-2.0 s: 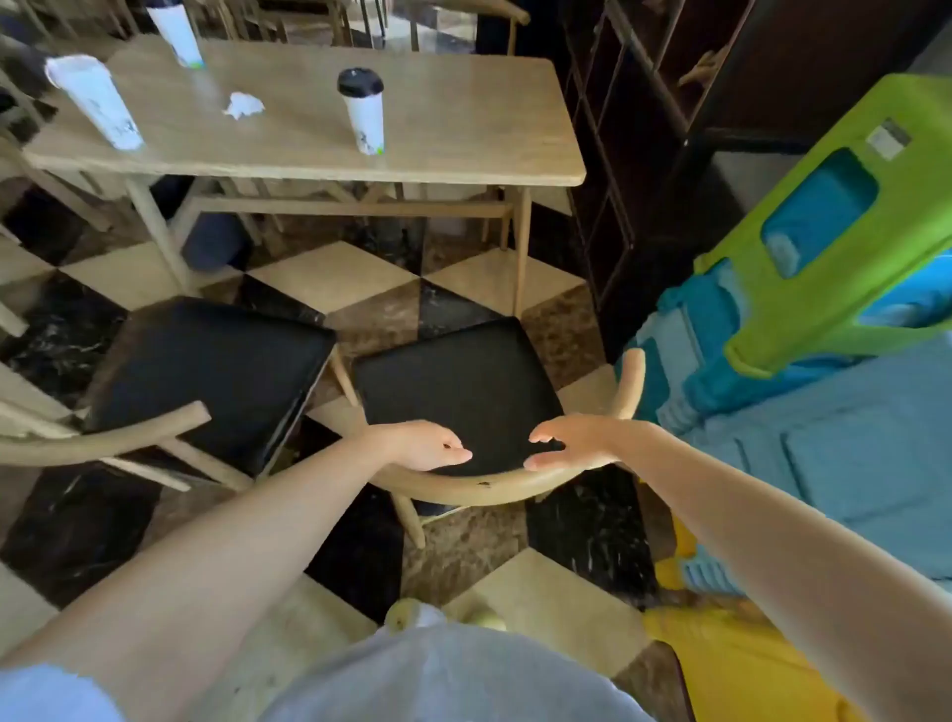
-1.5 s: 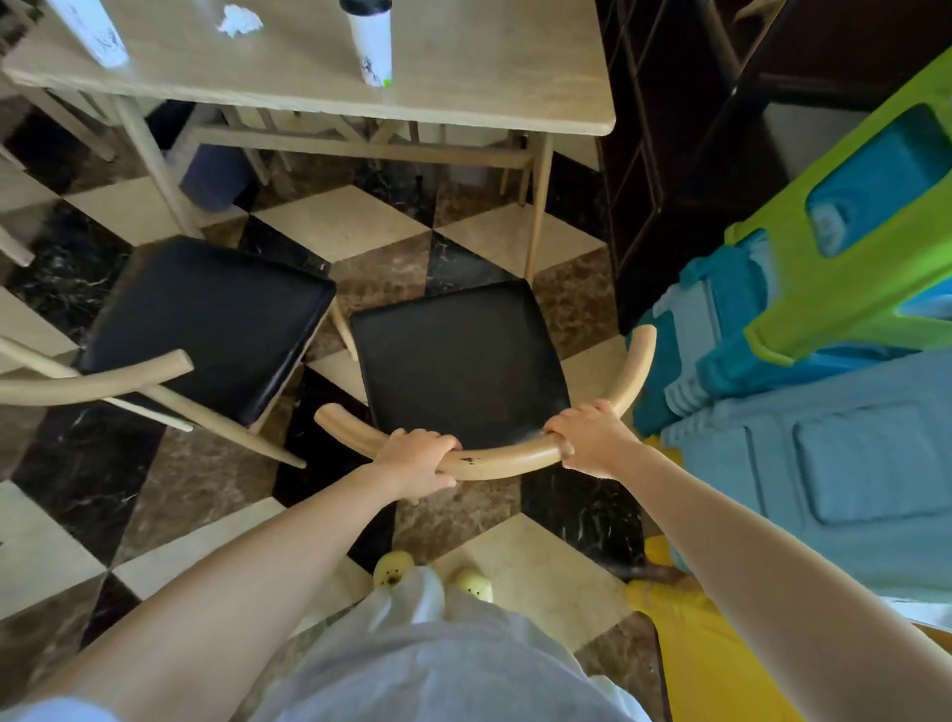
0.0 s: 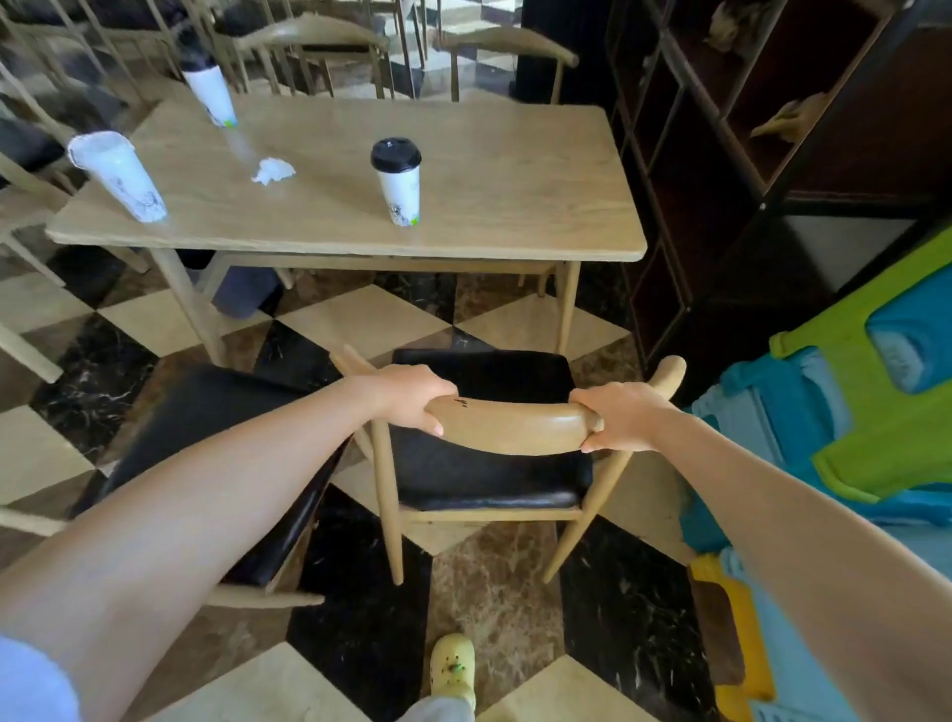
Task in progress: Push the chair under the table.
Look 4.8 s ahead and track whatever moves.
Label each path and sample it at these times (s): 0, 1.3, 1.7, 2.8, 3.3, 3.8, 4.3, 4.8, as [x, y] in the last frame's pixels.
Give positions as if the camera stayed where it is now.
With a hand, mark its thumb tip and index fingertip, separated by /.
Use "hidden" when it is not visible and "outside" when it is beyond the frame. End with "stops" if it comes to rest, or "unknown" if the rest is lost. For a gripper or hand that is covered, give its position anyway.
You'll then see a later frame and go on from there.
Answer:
wooden chair with black seat: [491, 439] [482, 358] [481, 340] stops
wooden chair with black seat: [201, 462] [201, 462] [201, 462] [201, 462] [201, 462] [201, 462] [192, 481] [201, 477]
left hand: [444, 430]/[454, 405] [409, 352]/[423, 333] [418, 321]/[429, 302] [424, 330]/[423, 307] [426, 359]/[418, 329] [299, 458]/[297, 451] [39, 604]/[65, 591] outside/[25, 579]
right hand: [580, 446]/[571, 410] [520, 356]/[516, 337] [523, 323]/[521, 303] [522, 337]/[516, 318] [492, 336]/[517, 303] [381, 397]/[408, 375] [162, 553]/[223, 543] [82, 627]/[112, 590]

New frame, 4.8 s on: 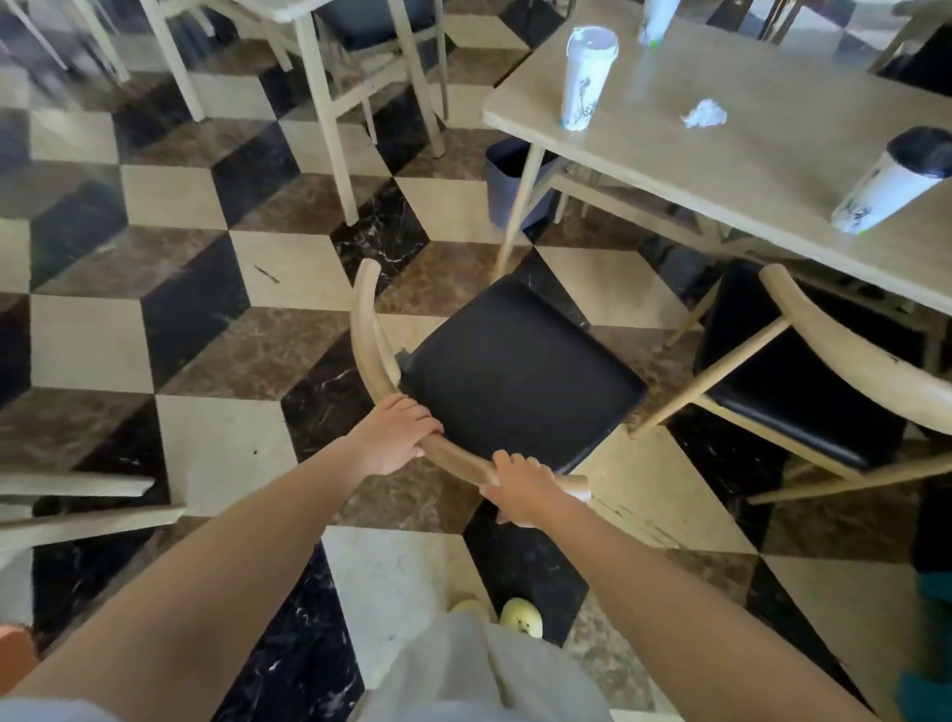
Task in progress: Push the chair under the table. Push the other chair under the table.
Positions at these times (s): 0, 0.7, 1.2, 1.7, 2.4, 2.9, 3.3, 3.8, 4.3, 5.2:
wooden chair with black seat: [506, 384] [507, 395] [525, 375] [555, 338] [581, 292] [586, 281] [587, 282] [589, 276] stops
left hand: [433, 449]/[447, 425] [371, 395]/[390, 384] [414, 374]/[423, 360] [484, 325]/[488, 313] [535, 265]/[541, 256] [562, 237]/[564, 230] [565, 243]/[570, 236] [559, 243]/[571, 227] [502, 257]/[515, 245] [359, 190]/[362, 200]
right hand: [483, 492]/[495, 469] [460, 473]/[470, 457] [503, 454]/[515, 430] [582, 376]/[586, 365] [628, 305]/[630, 296] [652, 276]/[651, 268] [656, 279]/[655, 270] [638, 278]/[671, 253] [569, 287]/[593, 270] [415, 203]/[435, 219]

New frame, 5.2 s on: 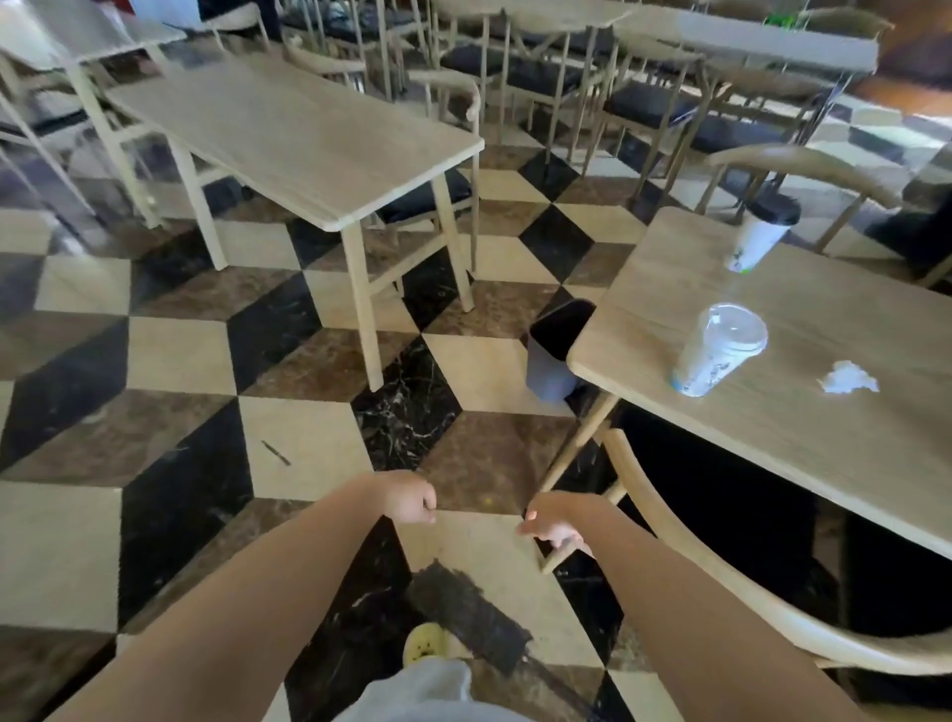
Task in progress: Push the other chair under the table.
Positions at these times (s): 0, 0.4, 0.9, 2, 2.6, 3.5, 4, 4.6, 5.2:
left hand: [438, 508]/[435, 503] [421, 404]/[421, 406] [462, 265]/[460, 273] [543, 161]/[543, 172] [618, 120]/[610, 122] [754, 108]/[752, 120] [833, 125]/[832, 139] [834, 156]/[839, 168] [832, 170]/[826, 177]
right hand: [513, 526]/[532, 528] [489, 425]/[505, 440] [516, 300]/[525, 315] [579, 181]/[582, 198] [654, 146]/[654, 157] [773, 119]/[767, 135] [845, 137]/[840, 153] [801, 153]/[782, 167] [762, 155]/[764, 158]

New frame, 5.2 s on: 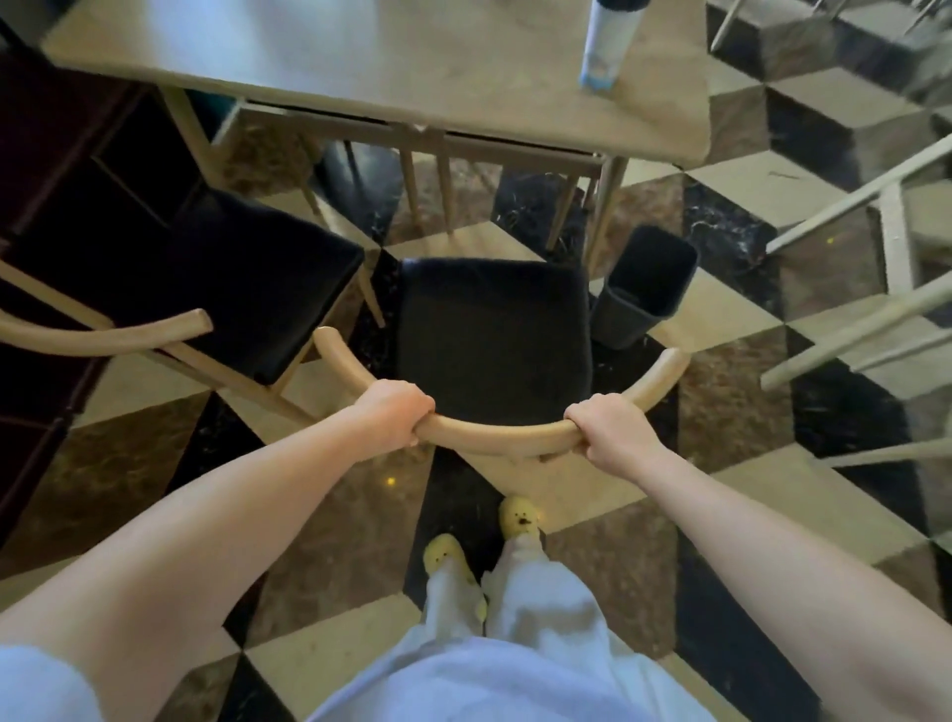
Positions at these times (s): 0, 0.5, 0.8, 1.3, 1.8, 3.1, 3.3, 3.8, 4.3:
wooden chair with black seat: [494, 357] [494, 317] [497, 290] [501, 258] [500, 252] [499, 241] [501, 243] [491, 235] [491, 235]
left hand: [420, 436]/[431, 421] [426, 373]/[436, 359] [433, 317]/[442, 304] [438, 254]/[447, 244] [447, 233]/[454, 221] [438, 246]/[446, 198] [422, 269]/[433, 226] [259, 366]/[270, 334] [39, 475]/[56, 459]
right hand: [577, 440]/[570, 430] [583, 374]/[574, 364] [581, 319]/[571, 307] [576, 257]/[567, 243] [578, 234]/[569, 223] [573, 244]/[571, 198] [560, 257]/[565, 203] [381, 327]/[395, 299] [171, 394]/[189, 384]

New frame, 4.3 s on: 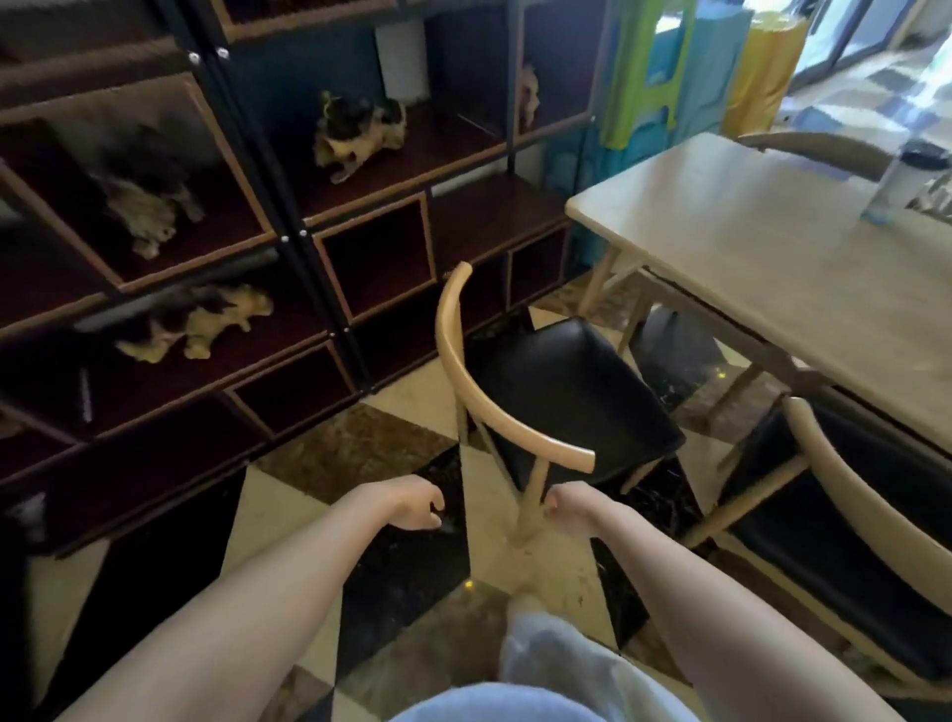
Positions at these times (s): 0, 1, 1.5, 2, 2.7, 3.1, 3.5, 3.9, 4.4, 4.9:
wooden chair with black seat: [558, 402] [561, 404] [554, 410] [551, 404] [554, 401] [578, 391] [613, 375] [634, 366] stops
left hand: [440, 515]/[442, 500] [444, 352]/[467, 345] [447, 359]/[471, 359] [442, 344]/[458, 347] [445, 339]/[461, 344] [480, 334]/[498, 335] [537, 328]/[555, 325] [573, 317]/[589, 314] [587, 314]/[608, 311] [589, 314]/[612, 314]
right hand: [545, 514]/[551, 507] [453, 391]/[468, 386] [454, 392]/[471, 388] [456, 399]/[481, 389] [472, 407]/[482, 392] [521, 393]/[529, 383] [594, 380]/[601, 369] [637, 368]/[639, 356] [650, 362]/[653, 351] [651, 359]/[654, 347]

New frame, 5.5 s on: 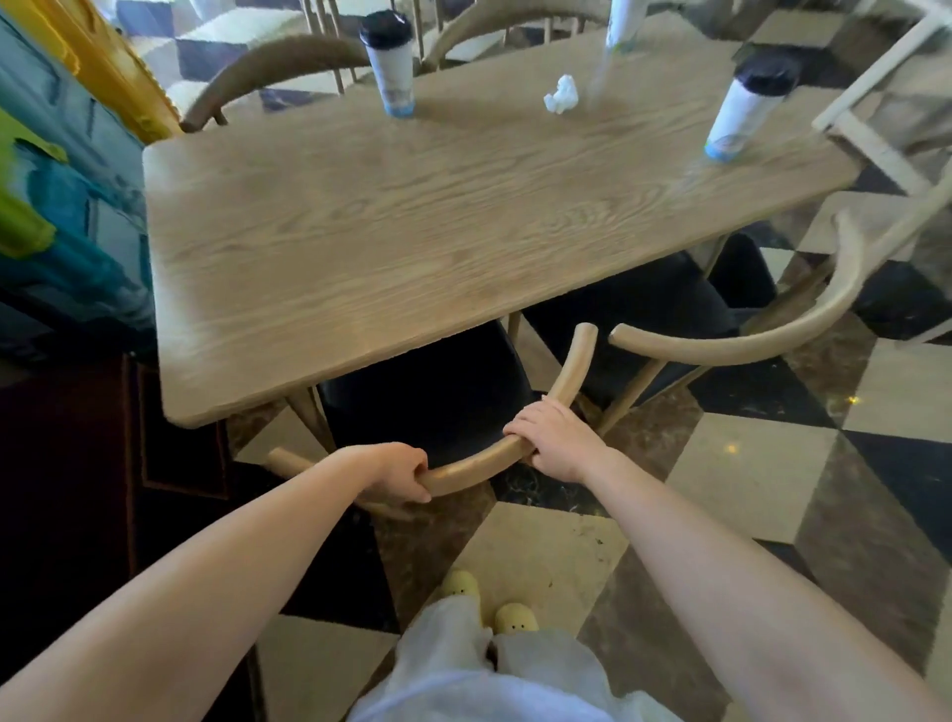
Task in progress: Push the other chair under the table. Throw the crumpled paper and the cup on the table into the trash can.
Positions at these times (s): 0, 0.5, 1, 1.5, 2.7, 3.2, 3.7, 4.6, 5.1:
wooden chair with black seat: [431, 417] [445, 400] [445, 400] [445, 400] hidden hidden hidden hidden hidden
crumpled white paper: [561, 97] [561, 97] [561, 97] [561, 97] [561, 97] [608, 101] [725, 108] [825, 198] [772, 263]
white paper cup with black lid: [747, 109] [747, 109] [747, 109] [747, 109] [708, 131] [709, 126] [797, 97] [833, 202] [762, 252]
left hand: [429, 495]/[428, 471] [519, 431]/[511, 423] [690, 336]/[677, 337] [710, 228]/[692, 236] [566, 103]/[560, 81] [601, 96]/[603, 99] [731, 100]/[719, 96] [822, 194]/[811, 190] [772, 258]/[758, 260]
right hand: [527, 449]/[501, 424] [571, 424]/[557, 411] [800, 352]/[776, 354] [832, 213]/[816, 226] [735, 79]/[696, 59] [742, 74]/[703, 56] [865, 68]/[842, 28] [881, 174]/[860, 153] [801, 239]/[779, 214]

